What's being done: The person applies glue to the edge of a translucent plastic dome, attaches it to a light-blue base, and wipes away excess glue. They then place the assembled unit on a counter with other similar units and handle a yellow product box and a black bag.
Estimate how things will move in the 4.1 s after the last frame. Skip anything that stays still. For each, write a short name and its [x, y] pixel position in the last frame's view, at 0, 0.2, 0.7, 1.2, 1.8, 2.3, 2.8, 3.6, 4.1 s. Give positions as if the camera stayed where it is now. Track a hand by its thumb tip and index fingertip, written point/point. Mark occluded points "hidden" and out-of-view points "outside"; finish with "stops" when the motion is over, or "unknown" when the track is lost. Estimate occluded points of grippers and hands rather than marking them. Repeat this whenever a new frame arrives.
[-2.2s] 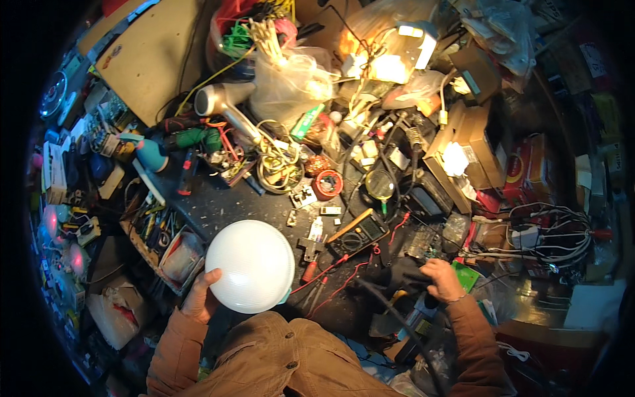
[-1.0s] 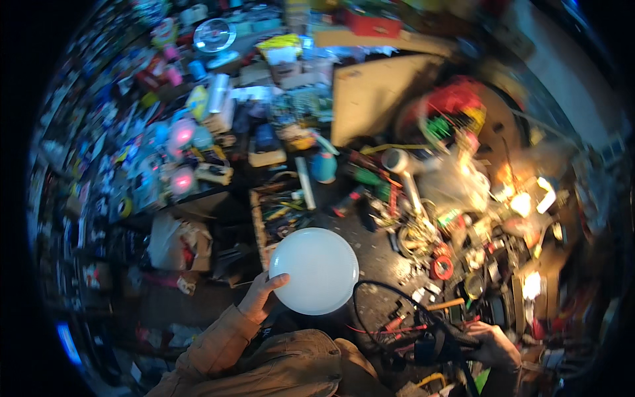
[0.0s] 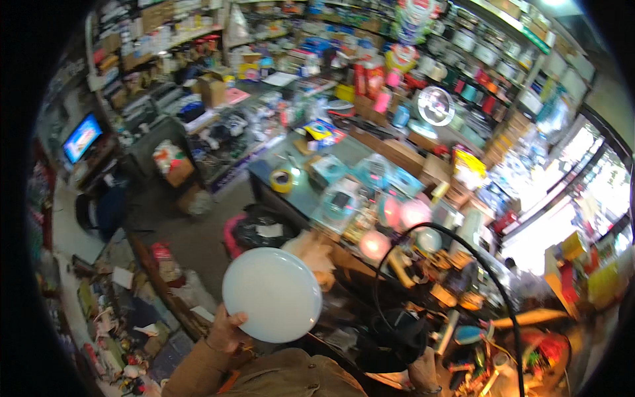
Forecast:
light-blue solar lamp with white dome: [272, 295] [233, 280] [168, 195] [171, 145] [208, 100] [240, 83] [243, 75] [270, 67] [270, 70]
black bag: [392, 342] [351, 314] [241, 211] [213, 145] [235, 100] [258, 67] [279, 58] [262, 71] [265, 64]
left hand: [243, 313]/[249, 288] [206, 298]/[212, 280] [146, 202]/[159, 203] [154, 146]/[163, 156] [194, 97]/[200, 106] [227, 80]/[234, 87] [237, 72]/[237, 80] [263, 64]/[263, 72] [268, 67]/[263, 73]
right hand: [405, 351]/[411, 343] [377, 323]/[375, 314] [282, 239]/[287, 233] [245, 186]/[251, 178] [248, 141]/[254, 138] [269, 98]/[272, 101] [291, 82]/[290, 81] [262, 92]/[260, 92] [265, 86]/[262, 86]

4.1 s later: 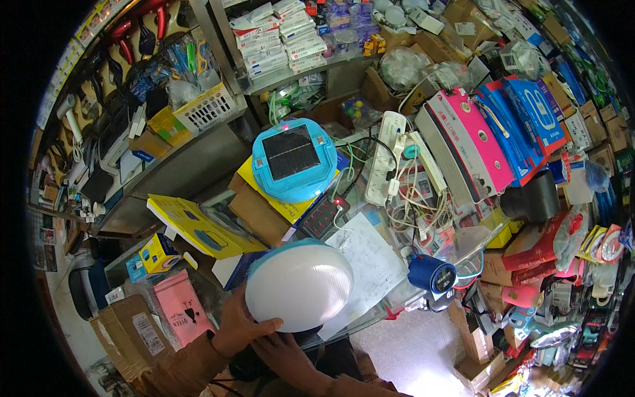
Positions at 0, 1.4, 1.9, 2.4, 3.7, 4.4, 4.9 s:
light-blue solar lamp with white dome: [299, 285] [328, 303] [312, 295] [309, 284] [305, 275] [308, 273] [328, 276]
black bag: [248, 362] [282, 333] stops
short white charging cable: [335, 218] [335, 218] [342, 229] [354, 233] [338, 223] [337, 222] [335, 216]
left hand: [279, 322]/[269, 284] [315, 306]/[311, 284] [296, 301]/[297, 280] [294, 293]/[292, 273] [300, 303]/[283, 280] [304, 297]/[288, 276] [316, 299]/[297, 271]
right hand: [266, 355]/[259, 341] [352, 302]/[347, 271] [349, 249]/[363, 241] [359, 253]/[361, 250] [341, 257]/[346, 255] [342, 260]/[348, 256] [359, 298]/[363, 278]

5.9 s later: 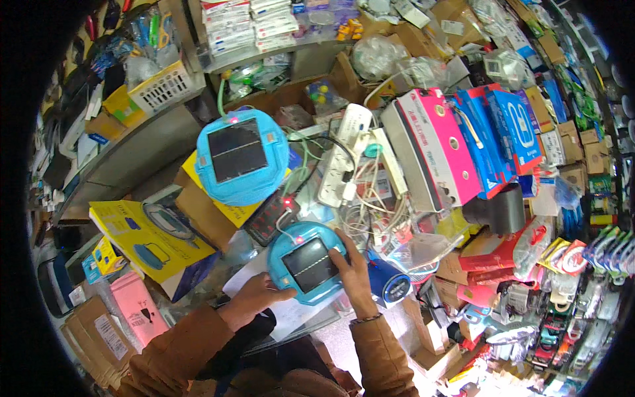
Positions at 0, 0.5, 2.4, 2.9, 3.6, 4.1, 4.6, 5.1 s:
large yellow USB lamp box: [154, 243] [154, 243] [136, 279] [134, 268] [140, 264] [145, 269] [152, 270] [153, 269]
left hand: [296, 294]/[294, 284] [218, 316]/[230, 310] [147, 281]/[128, 260] [161, 293]/[146, 278] [164, 280]/[151, 269] [178, 295]/[170, 284] [180, 297]/[172, 287] [180, 300]/[173, 290]
right hand: [330, 252]/[337, 233] [333, 306]/[331, 289] [175, 302]/[165, 269] [186, 296]/[172, 272] [194, 294]/[176, 274] [193, 296]/[195, 267] [202, 293]/[206, 277] [215, 294]/[215, 281]

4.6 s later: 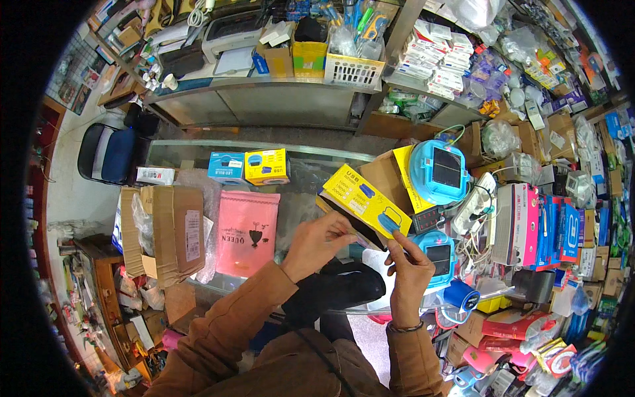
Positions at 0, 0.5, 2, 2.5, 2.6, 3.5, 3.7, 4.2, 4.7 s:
left hand: [353, 238]/[346, 228] [353, 240]/[347, 230] [317, 200]/[314, 198] [335, 235]/[332, 237] [342, 233]/[341, 240] [344, 233]/[331, 212] [344, 233]/[333, 213] stops
right hand: [391, 242]/[394, 233] [389, 247]/[395, 239] [381, 254]/[386, 249] [383, 237]/[398, 212] [376, 236]/[390, 208] [355, 255]/[391, 212] [357, 254]/[390, 211] stops

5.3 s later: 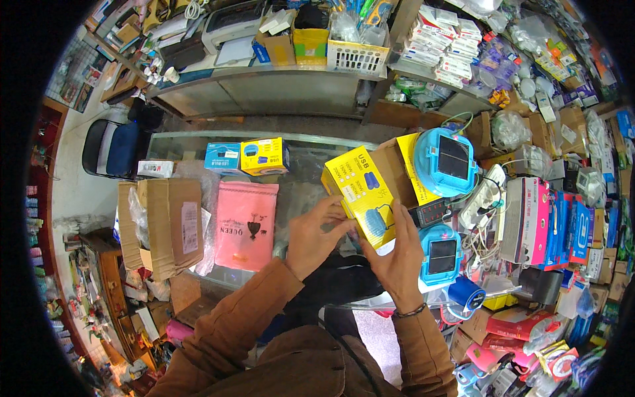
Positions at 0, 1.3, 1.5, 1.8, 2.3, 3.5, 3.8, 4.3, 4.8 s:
large yellow USB lamp box: [361, 197] [350, 176] [356, 174] [350, 174] stops
small blue LED bulb box: [223, 157] [223, 157] [223, 157] [223, 157] [236, 157] [222, 154] stops
left hand: [347, 221]/[339, 202] [334, 220]/[326, 188] [338, 223]/[330, 189] [272, 207]/[264, 175] [238, 175]/[239, 140] [323, 275]/[318, 254] [321, 285]/[318, 263] [313, 269]/[316, 254] [308, 269]/[307, 257]
right hand: [364, 243]/[399, 202] [335, 232]/[374, 199] [350, 231]/[381, 198] [378, 258]/[394, 231] [376, 284]/[383, 262] [332, 298]/[332, 297] [332, 300]/[329, 299] [411, 312]/[415, 302] outside/[542, 388]

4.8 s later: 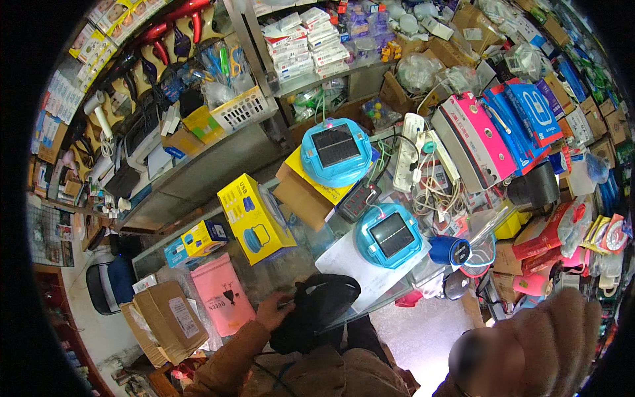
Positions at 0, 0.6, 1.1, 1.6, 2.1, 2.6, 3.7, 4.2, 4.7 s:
black bag: [313, 310] [314, 311] [313, 310] [320, 312] [318, 316] [315, 323] [314, 308] [308, 311] [305, 310]
left hand: [293, 306]/[290, 297] [291, 307]/[289, 300] [285, 307]/[280, 295] [313, 316]/[304, 296] [317, 326]/[312, 304] [311, 339]/[307, 307] [314, 339]/[301, 310] [318, 330]/[309, 305] [309, 336]/[301, 312]
right hand: outside/[505, 379] outside [357, 341]/[351, 328] [324, 326]/[320, 326] [321, 332]/[318, 331] [319, 345]/[319, 345] [324, 347]/[329, 348] [317, 360]/[327, 362] [318, 355]/[321, 356]

